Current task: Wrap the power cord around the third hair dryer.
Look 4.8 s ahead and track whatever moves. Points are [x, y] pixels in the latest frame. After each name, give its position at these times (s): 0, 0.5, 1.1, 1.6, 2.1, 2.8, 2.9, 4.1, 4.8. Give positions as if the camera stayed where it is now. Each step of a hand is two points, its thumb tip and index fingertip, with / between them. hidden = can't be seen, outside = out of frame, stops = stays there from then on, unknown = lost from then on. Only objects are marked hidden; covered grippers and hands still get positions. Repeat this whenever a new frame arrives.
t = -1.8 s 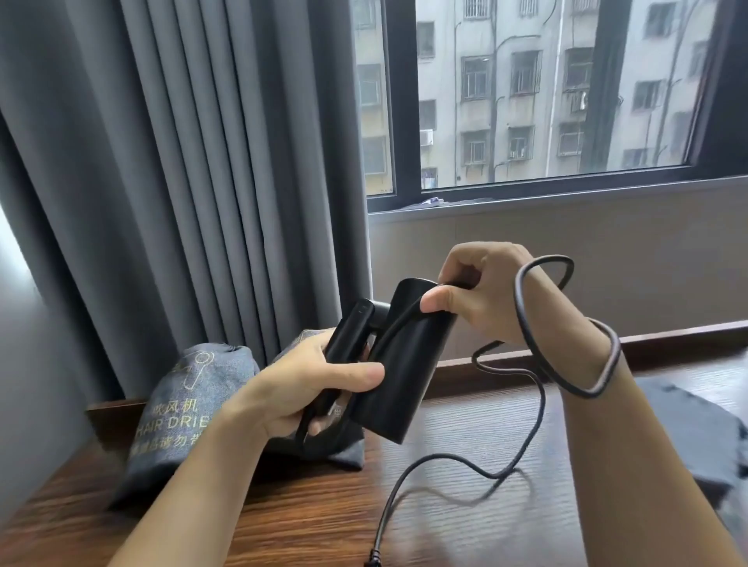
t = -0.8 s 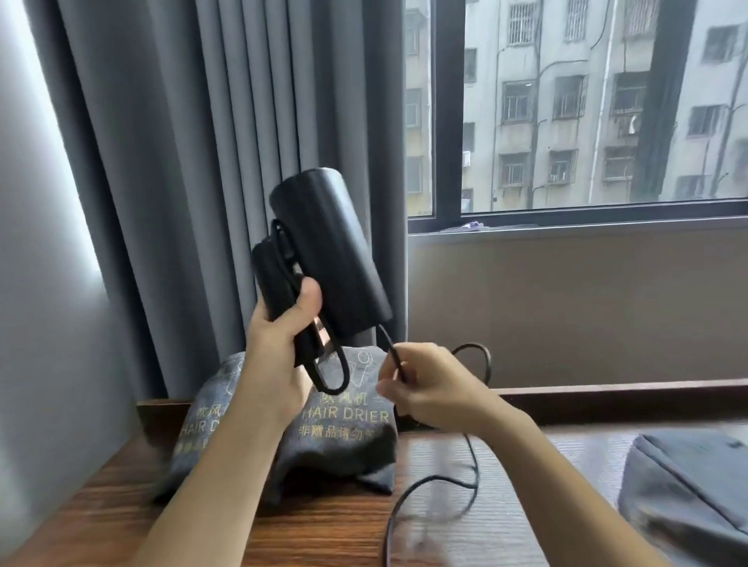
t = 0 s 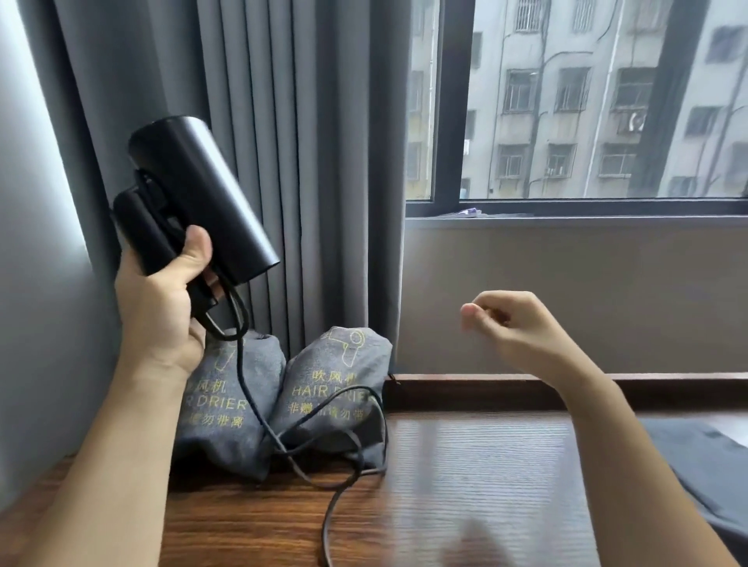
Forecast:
black hair dryer with power cord: [193, 210] [272, 208] [250, 205] [331, 248] [338, 268] [279, 214] [299, 221] [411, 369] [395, 289]
left hand: [202, 226]/[185, 209] [285, 237]/[278, 221] [245, 221]/[267, 214] [329, 265]/[329, 252] [332, 279]/[328, 267] [286, 238]/[271, 215] [304, 247]/[290, 224] [385, 368]/[397, 341] [381, 298]/[379, 299]
right hand: [463, 311]/[470, 332] [338, 428]/[314, 408] [421, 308]/[417, 317] [501, 249]/[493, 251] [539, 247]/[544, 270] [471, 353]/[476, 353] [414, 318]/[411, 324] [444, 268]/[476, 263] [401, 343]/[394, 353]

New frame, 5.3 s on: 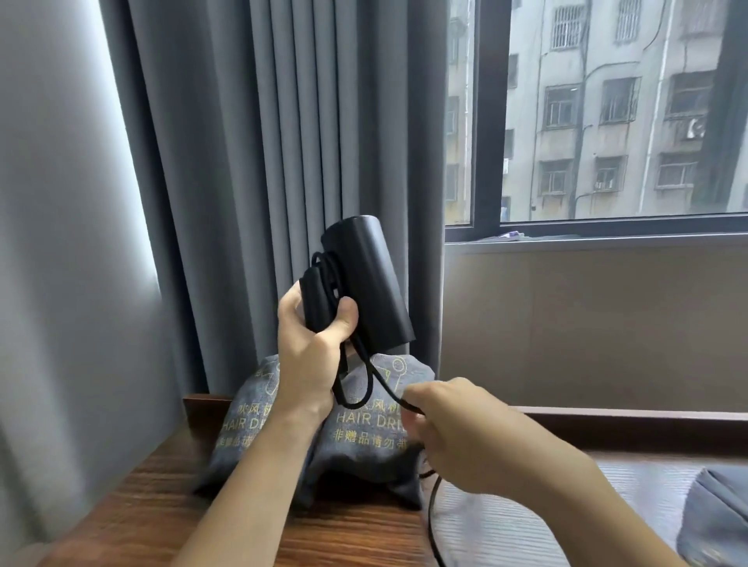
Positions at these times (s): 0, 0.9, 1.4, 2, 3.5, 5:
black hair dryer with power cord: [358, 290] [458, 398] [475, 361] [329, 271] [397, 288] [426, 316]
left hand: [353, 297]/[335, 287] [432, 389]/[446, 367] [449, 358]/[455, 355] [317, 278]/[317, 286] [380, 293]/[382, 303] [407, 311]/[410, 308]
right hand: [419, 421]/[425, 431] [497, 292]/[510, 301] [488, 343]/[485, 349] [395, 415]/[413, 430] [411, 400]/[395, 402] [436, 383]/[435, 398]

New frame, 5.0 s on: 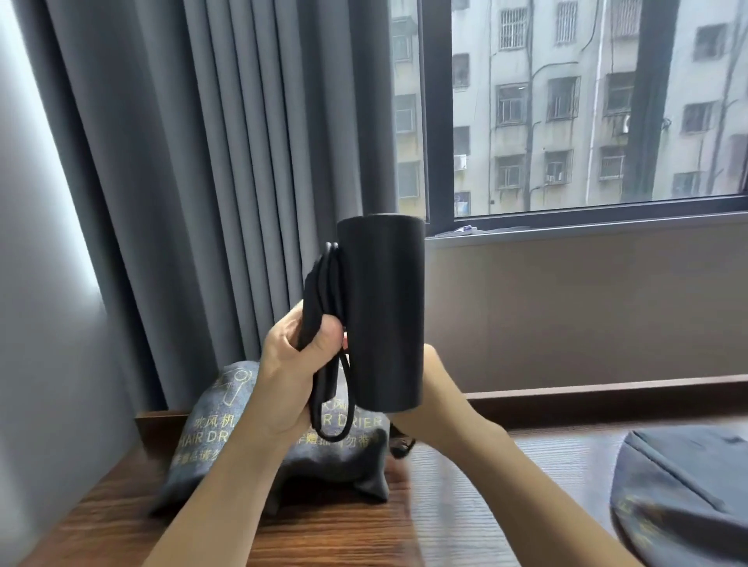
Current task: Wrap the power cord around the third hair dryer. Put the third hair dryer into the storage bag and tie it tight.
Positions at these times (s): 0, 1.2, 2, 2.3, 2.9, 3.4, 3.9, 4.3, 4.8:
black hair dryer with power cord: [374, 313] [421, 434] [374, 314] [391, 314] [578, 468] outside outside outside outside
gray drawstring hair dryer bag: [685, 491] [685, 491] [685, 491] [685, 491] [685, 491] [685, 491] outside [542, 549] outside
left hand: [350, 311]/[357, 307] [401, 397]/[413, 366] [348, 305]/[337, 306] [366, 317]/[359, 313] [535, 473]/[516, 452] outside/[694, 510] outside [405, 486]/[406, 478] outside
right hand: [391, 378]/[388, 393] [444, 301]/[450, 300] [435, 286]/[354, 320] [381, 317]/[381, 312] [621, 500]/[507, 467] outside/[717, 490] outside outside outside

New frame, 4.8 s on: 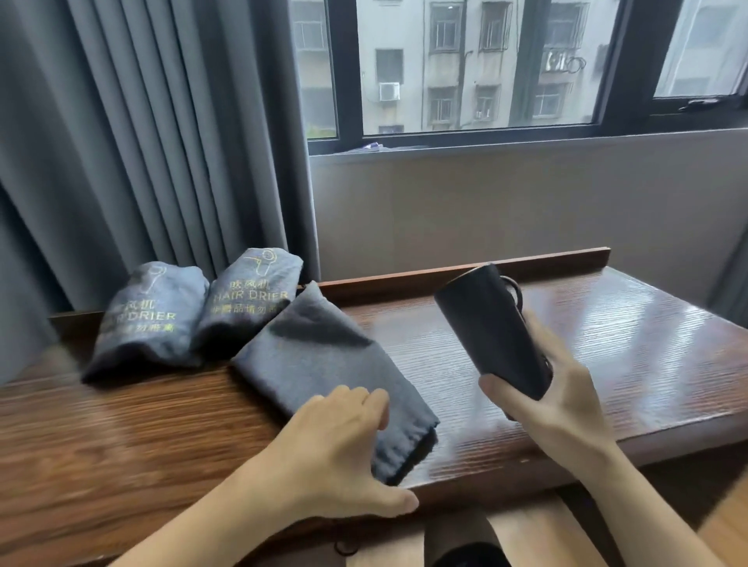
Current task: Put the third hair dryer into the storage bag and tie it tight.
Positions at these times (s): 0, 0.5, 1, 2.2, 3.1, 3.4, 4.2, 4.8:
black hair dryer with power cord: [496, 334] [442, 379] [363, 444] [324, 474] [340, 392] [310, 336] hidden hidden
gray drawstring hair dryer bag: [333, 368] [319, 377] [305, 351] [248, 388] [270, 358] [303, 378] [307, 275] [310, 271]
left hand: [411, 496]/[379, 432] [314, 369]/[334, 345] [267, 402]/[320, 330] [374, 382]/[356, 357] [340, 407]/[339, 356] [329, 369]/[300, 324] [229, 172]/[247, 187] [206, 137]/[222, 195]
right hand: [483, 385]/[503, 309] [459, 449]/[438, 342] [385, 521]/[362, 385] [318, 535]/[349, 448] [312, 429]/[344, 388] [338, 226]/[355, 264] [344, 113]/[346, 144] [352, 126]/[359, 156]

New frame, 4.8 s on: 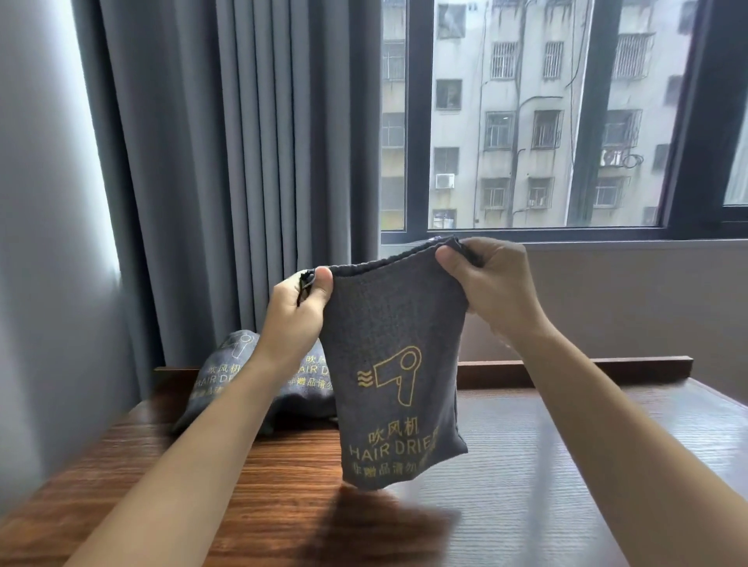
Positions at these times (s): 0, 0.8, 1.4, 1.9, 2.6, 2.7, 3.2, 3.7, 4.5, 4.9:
gray drawstring hair dryer bag: [395, 365] [399, 394] [403, 398] [406, 401] [408, 396] [410, 395] [410, 392] [413, 397] [407, 396] [405, 395]
left hand: [332, 256]/[328, 293] [251, 267]/[281, 287] [295, 222]/[318, 229] [378, 164]/[387, 195] [395, 161]/[391, 180] [401, 160]/[393, 178] [410, 185]/[402, 178] [394, 206]/[391, 226] [382, 289]/[389, 306] [431, 295]/[426, 309]
right hand: [440, 248]/[445, 272] [551, 249]/[533, 260] [496, 234]/[493, 231] [417, 225]/[412, 201] [409, 181]/[415, 182] [399, 192]/[409, 192] [395, 182]/[385, 207] [403, 185]/[395, 210] [413, 200]/[408, 213] [401, 192]/[397, 217]

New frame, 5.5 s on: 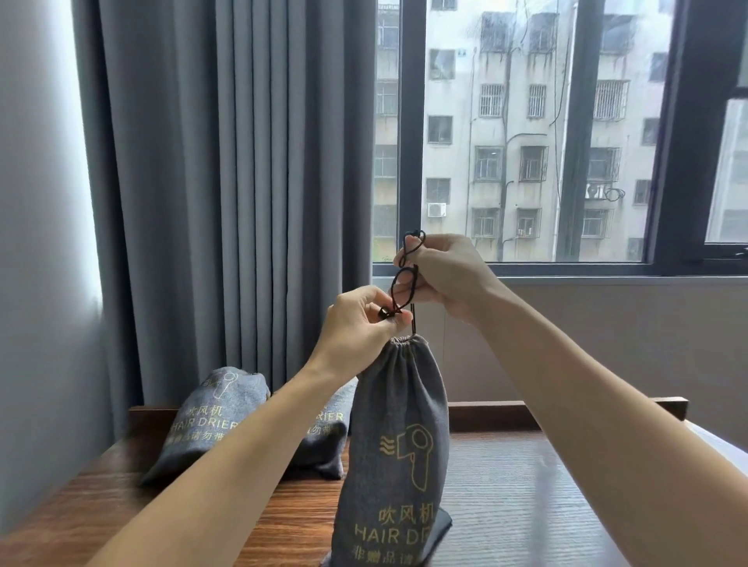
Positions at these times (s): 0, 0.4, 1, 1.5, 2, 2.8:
gray drawstring hair dryer bag: [394, 454] [402, 457] [395, 472] [391, 474] [393, 456] [397, 430]
left hand: [410, 317]/[398, 318] [334, 299]/[332, 305] [251, 360]/[255, 360] [378, 436]/[360, 436] [399, 464]/[370, 423] [389, 410]/[365, 387]
right hand: [406, 238]/[396, 261] [460, 257]/[448, 268] [468, 384]/[457, 383] [433, 411]/[419, 415] [410, 432]/[402, 418] [407, 409]/[418, 394]

